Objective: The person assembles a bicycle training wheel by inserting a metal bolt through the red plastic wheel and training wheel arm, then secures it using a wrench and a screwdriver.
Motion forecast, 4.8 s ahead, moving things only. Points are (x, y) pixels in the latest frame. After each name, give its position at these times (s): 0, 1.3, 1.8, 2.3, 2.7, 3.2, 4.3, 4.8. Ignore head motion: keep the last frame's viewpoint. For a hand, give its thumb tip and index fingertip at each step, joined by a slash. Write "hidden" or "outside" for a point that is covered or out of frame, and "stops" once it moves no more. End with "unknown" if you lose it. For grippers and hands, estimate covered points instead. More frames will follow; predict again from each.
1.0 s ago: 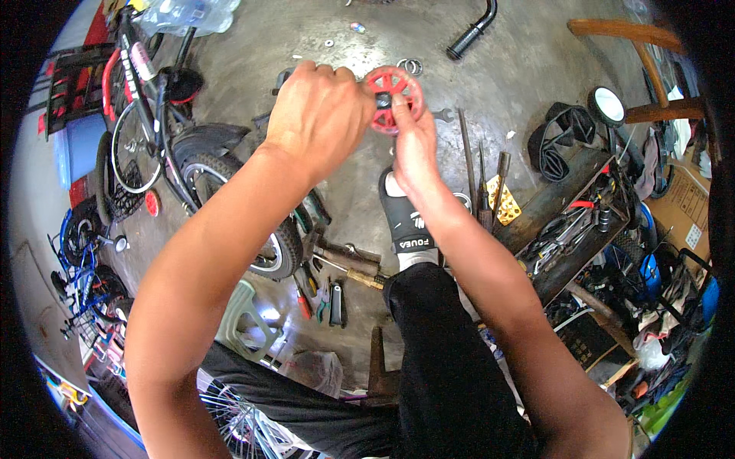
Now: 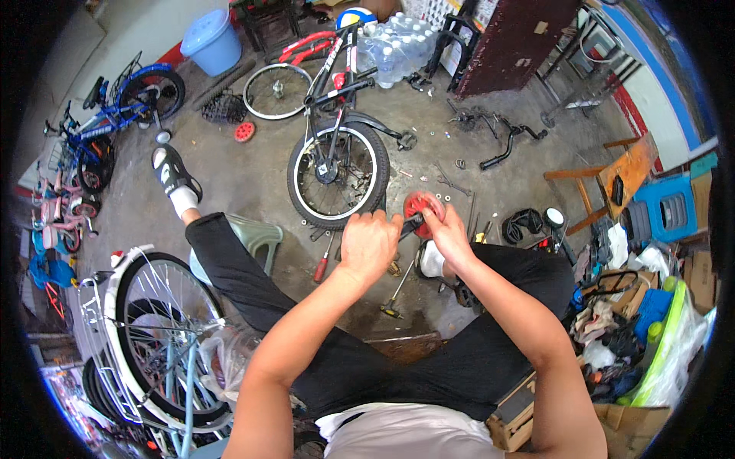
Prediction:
red training wheel with black metal arm: (424, 213) (399, 135) (394, 130) (396, 135) stops
metal wrench: hidden (388, 179) hidden hidden hidden (375, 152) (371, 151) (378, 151)
left hand: (392, 227)/(389, 227) (386, 164)/(397, 171) (340, 167)/(351, 147) (354, 152)/(376, 126) (361, 158)/(375, 130) (358, 164)/(373, 136) (346, 157)/(366, 128) (355, 159)/(373, 130)
right hand: (426, 205)/(436, 212) (399, 132)/(415, 133) (397, 126)/(404, 131) (397, 129)/(403, 133) (398, 129)/(406, 137) stops

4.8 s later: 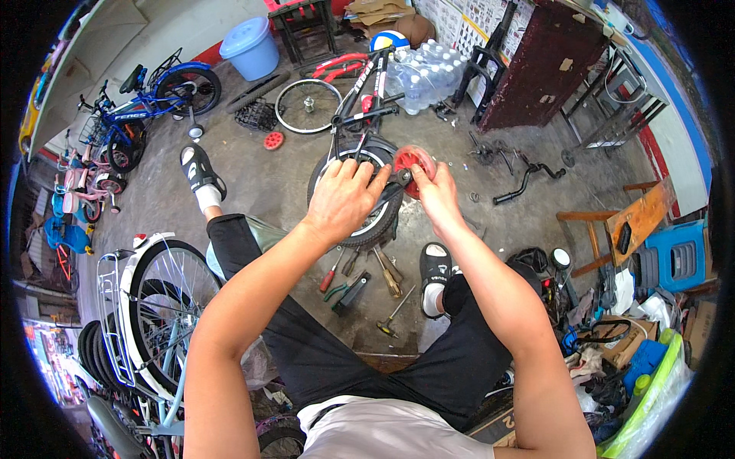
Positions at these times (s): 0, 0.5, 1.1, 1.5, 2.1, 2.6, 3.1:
red training wheel with black metal arm: (413, 171) (411, 171) (411, 168) (403, 175) (372, 185) (375, 188) (379, 183)
metal wrench: (390, 186) (389, 187) (345, 187) (347, 191) (351, 196) (356, 205) (354, 188)
left hand: (370, 190)/(388, 166) (367, 204)/(380, 180) (369, 196)/(362, 193) (397, 196)/(379, 189) (372, 207)/(371, 200) (372, 208)/(374, 202) (378, 203)/(375, 202)
right hand: (415, 165)/(426, 174) (413, 171)/(427, 178) (413, 164)/(423, 169) (404, 174)/(417, 170) (402, 181)/(393, 168) (397, 187)/(388, 177) (383, 204)/(393, 175)

